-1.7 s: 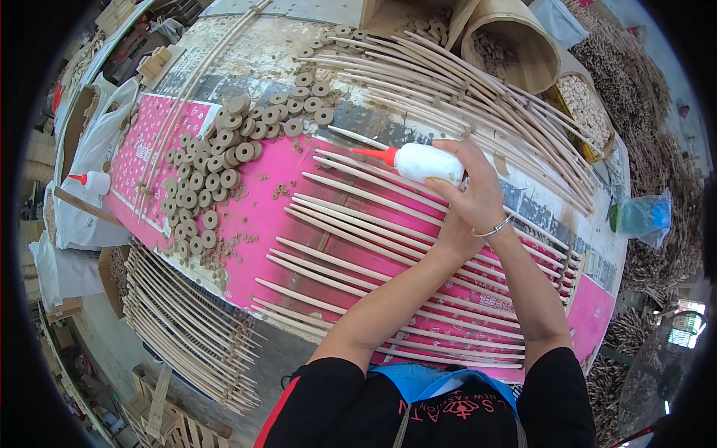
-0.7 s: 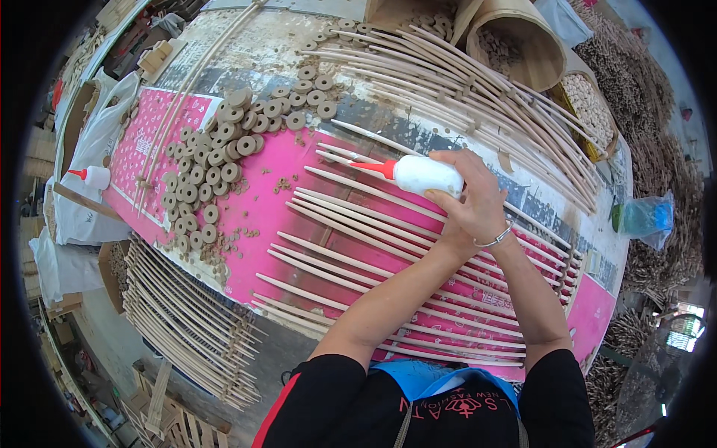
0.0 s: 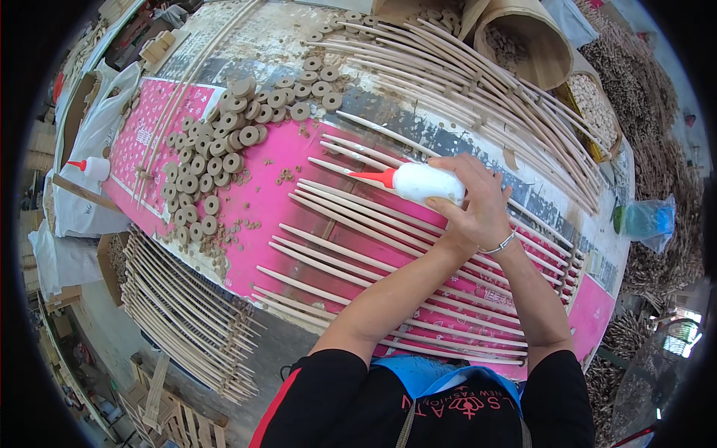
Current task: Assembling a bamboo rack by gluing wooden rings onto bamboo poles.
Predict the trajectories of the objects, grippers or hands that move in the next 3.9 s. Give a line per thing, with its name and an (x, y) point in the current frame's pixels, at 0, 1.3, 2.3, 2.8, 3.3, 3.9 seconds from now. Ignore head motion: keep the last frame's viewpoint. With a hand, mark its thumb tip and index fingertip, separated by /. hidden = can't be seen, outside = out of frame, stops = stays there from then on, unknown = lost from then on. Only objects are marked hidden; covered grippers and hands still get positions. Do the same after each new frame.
white glue bottle with red nozzle: (423, 184) (413, 204) (405, 214) (389, 231) (389, 239) (382, 243)
right hand: (433, 202)/(437, 164) (423, 227)/(425, 184) (417, 235)/(415, 192) (403, 250)/(396, 207) (404, 256)/(394, 215) (398, 261)/(385, 220)

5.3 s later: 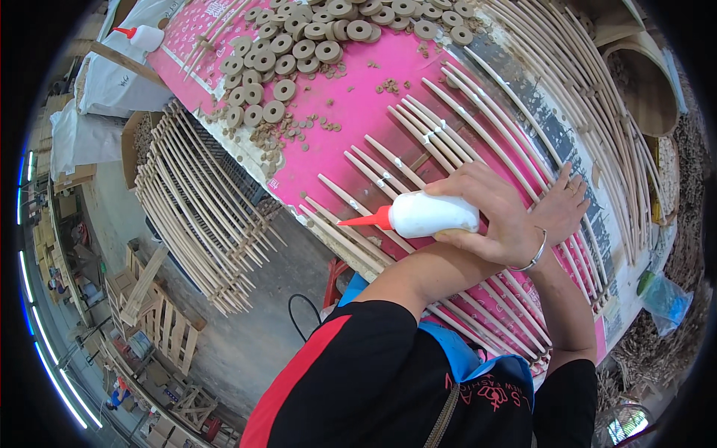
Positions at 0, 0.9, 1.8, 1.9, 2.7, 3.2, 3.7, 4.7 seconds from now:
white glue bottle with red nozzle: (426, 215) (409, 220) (585, 344) (589, 343) stops
thin bamboo pole: (549, 146) (549, 146) (549, 146) (549, 146) (566, 180) (562, 166) (562, 170) (571, 174)
brown wooden ring: hidden hidden hidden hidden (401, 35) (399, 18) (393, 19) (413, 31)
left hand: (577, 218)/(584, 200) (581, 224)/(589, 203) (554, 204)/(572, 184) (559, 207)/(575, 188) (434, 41)/(451, 32) (454, 23)/(452, 17) (443, 14)/(448, 18) (467, 28)/(468, 37)
right hand: (442, 239)/(435, 188) (429, 242)/(417, 193) (576, 340)/(583, 346) (583, 340)/(593, 344) (581, 238)/(584, 234) (586, 239)/(590, 234) (587, 239)/(590, 234) (594, 235)/(599, 232)

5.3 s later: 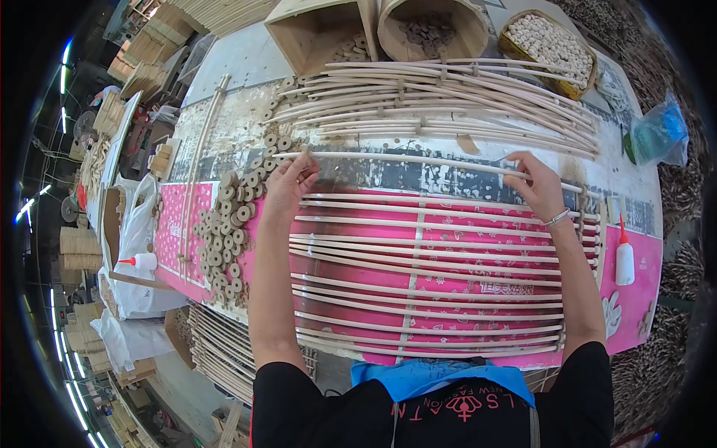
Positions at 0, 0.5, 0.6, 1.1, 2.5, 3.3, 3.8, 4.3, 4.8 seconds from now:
thin bamboo pole: (441, 202) (441, 202) (441, 202) (441, 202) (441, 202) (446, 189) (446, 187) (438, 182) (447, 181)
brown wooden ring: (307, 153) (283, 155) (290, 151) (323, 160) (331, 157) stops
brown wooden ring: hidden hidden hidden hidden hidden (276, 178) (282, 175) (298, 174) (283, 168)
left hand: (300, 153)/(307, 157) (292, 156)/(298, 156) (300, 152)/(306, 152) (306, 166)/(304, 137) (290, 164)/(289, 146) (275, 187)/(270, 173) (274, 182)/(281, 175) (291, 177)/(299, 176) (289, 172)/(296, 169)
right hand: (511, 175)/(514, 172) (492, 174)/(494, 169) (497, 175)/(499, 172) (507, 179)/(508, 175) (516, 188)/(516, 179) (504, 202)/(503, 195) (505, 201)/(503, 194) (504, 197)/(505, 189) (491, 191)/(496, 189)

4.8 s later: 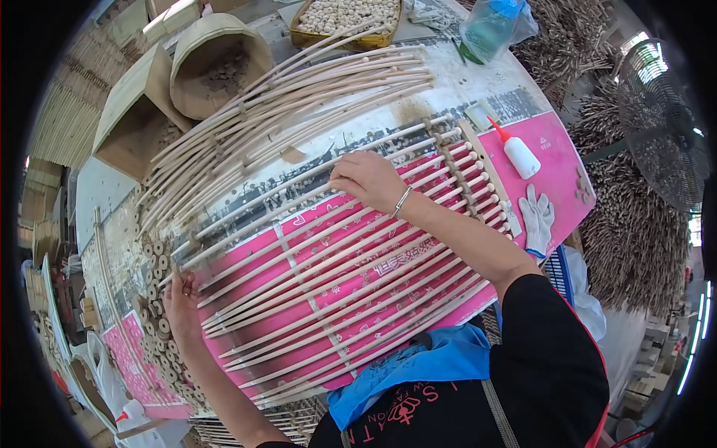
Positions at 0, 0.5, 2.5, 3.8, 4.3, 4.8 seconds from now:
thin bamboo pole: (325, 217) (325, 217) (315, 223) (300, 215) (290, 219) (306, 208)
brown wooden ring: (177, 270) (193, 264) (198, 257) stops
brown wooden ring: hidden hidden (163, 291) (195, 294) stops
brown wooden ring: hidden hidden hidden (170, 293) (183, 284) (182, 275)
left hand: (173, 277)/(178, 270) (189, 278)/(173, 260) (172, 294)/(165, 288) (166, 300)/(173, 294) (179, 287)/(187, 285) (180, 284)/(185, 282)
right hand: (332, 187)/(336, 181) (342, 180)/(344, 177) (348, 210)/(348, 203) (348, 197)/(345, 193) (338, 199)/(337, 193) (330, 199)/(332, 195)

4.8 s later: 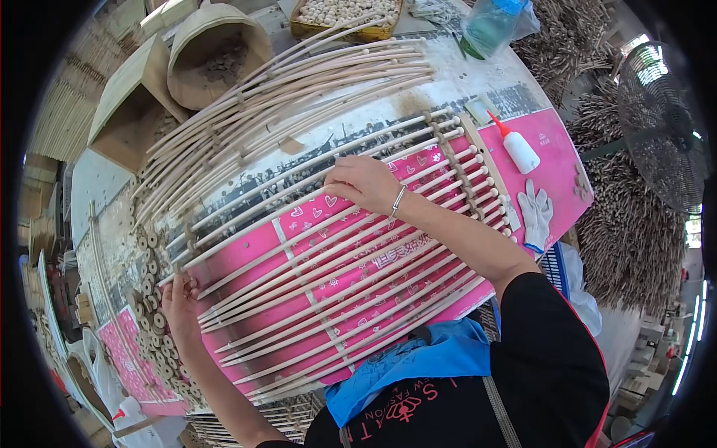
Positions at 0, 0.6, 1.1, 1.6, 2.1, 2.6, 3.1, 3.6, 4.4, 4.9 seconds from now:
thin bamboo pole: (326, 223) (326, 223) (326, 223) (326, 223) (320, 220) (311, 217) (310, 216) (318, 214) (312, 217) (312, 216)
brown wooden ring: (177, 269) (189, 270) (196, 268) stops
brown wooden ring: hidden hidden hidden hidden (162, 320) (170, 308) (183, 298) (197, 283) (200, 283) (204, 281)
left hand: (175, 278)/(180, 275) (191, 284)/(171, 267) (207, 277)/(193, 260) (160, 312)/(149, 302) (168, 325)/(155, 318) (173, 312)/(172, 299) (185, 300)/(167, 288) (197, 285)/(164, 277) (199, 292)/(179, 277) (213, 289)/(201, 275)
right hand: (328, 191)/(330, 186) (338, 190)/(337, 181) (334, 189)/(335, 184) (344, 207)/(339, 197) (348, 215)/(342, 206) (346, 207)/(339, 201) (344, 206)/(337, 201) (345, 209)/(342, 199) (340, 210)/(339, 202) (334, 207)/(334, 199)

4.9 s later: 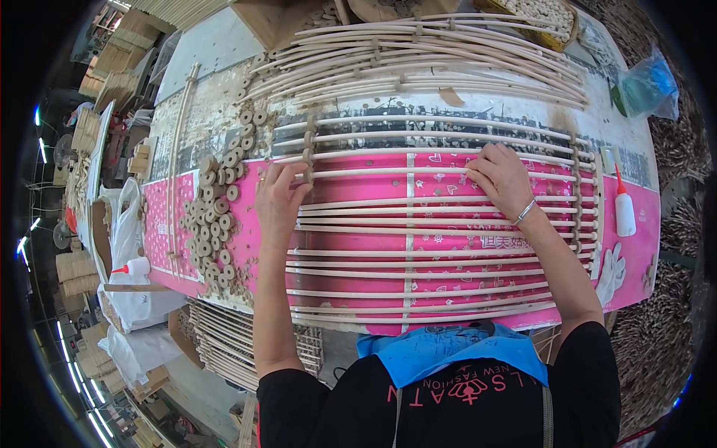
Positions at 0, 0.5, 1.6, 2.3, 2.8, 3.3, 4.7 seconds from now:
thin bamboo pole: (431, 200) (431, 200) (422, 180) (433, 183) (439, 181) (433, 181) (432, 185)
brown wooden ring: hidden hidden (251, 191) (293, 185) (279, 180) (293, 183) (309, 190)
left hand: (308, 188)/(303, 169) (230, 209)/(224, 197) (244, 196)/(250, 183) (289, 189)/(260, 164) (273, 187)/(254, 163) (293, 189)/(268, 163) (245, 199)/(242, 188)
right hand: (470, 172)/(472, 165) (477, 198)/(478, 190) (474, 186)/(474, 180) (475, 190)/(477, 183) (463, 187)/(467, 179) (470, 188)/(475, 182) (474, 202)/(477, 194)

